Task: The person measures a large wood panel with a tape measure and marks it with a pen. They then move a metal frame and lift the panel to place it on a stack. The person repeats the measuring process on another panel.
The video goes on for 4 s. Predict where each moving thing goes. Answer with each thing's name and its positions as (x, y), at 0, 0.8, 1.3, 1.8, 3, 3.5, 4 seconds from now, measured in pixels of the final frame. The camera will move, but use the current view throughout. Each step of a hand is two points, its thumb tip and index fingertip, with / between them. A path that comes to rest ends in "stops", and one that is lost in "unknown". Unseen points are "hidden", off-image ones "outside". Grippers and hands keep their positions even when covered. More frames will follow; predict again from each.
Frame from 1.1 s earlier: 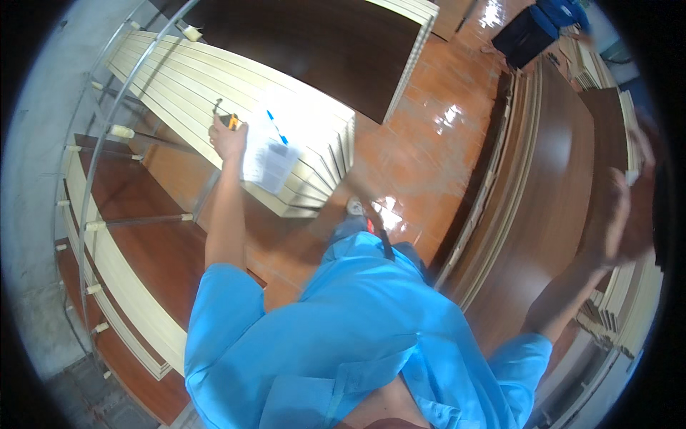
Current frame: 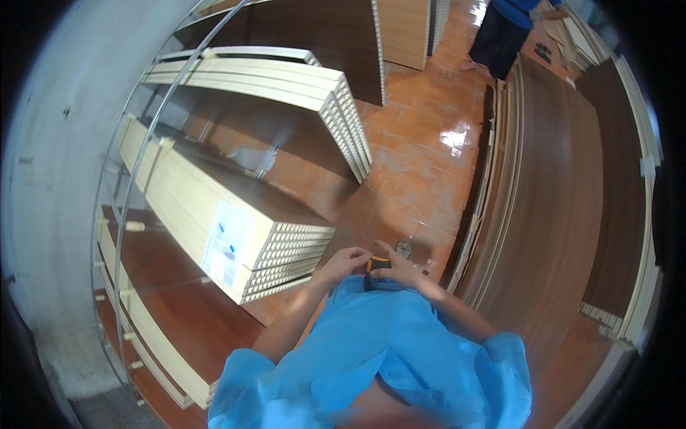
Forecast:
yellow and black tape measure: (378, 266) (398, 251) (373, 262) (352, 272) (411, 280) (352, 263) (456, 221)
left hand: (367, 254)/(370, 258) (385, 255)/(385, 249) (358, 259)/(362, 256) (317, 259)/(320, 249) (318, 236)/(327, 235) (302, 207)/(311, 211) (235, 124)/(244, 119)
right hand: (370, 274)/(372, 243) (399, 231)/(386, 235) (368, 264)/(365, 253) (347, 292)/(348, 272) (403, 271)/(411, 268) (346, 275)/(354, 259) (454, 238)/(456, 228)

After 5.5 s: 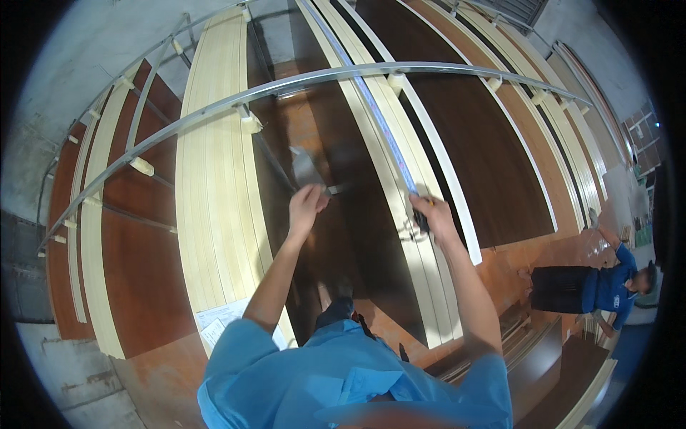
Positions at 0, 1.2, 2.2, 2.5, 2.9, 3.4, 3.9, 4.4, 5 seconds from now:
yellow and black tape measure: (421, 219) (377, 112) (442, 354) (441, 356) (442, 354) (442, 355) (392, 392) (389, 389) outside
left hand: (318, 186)/(324, 190) (279, 256)/(277, 252) (277, 238)/(274, 236) (278, 236)/(275, 235) (279, 236)/(277, 234) (283, 237)/(283, 236) (360, 211)/(369, 215) (346, 209)/(352, 216) (346, 264)/(356, 265)
right hand: (412, 197)/(415, 208) (362, 98)/(372, 111) (427, 356)/(440, 348) (427, 358)/(441, 352) (428, 355)/(442, 351) (428, 356)/(436, 352) (383, 383)/(388, 374) (376, 391)/(383, 384) outside

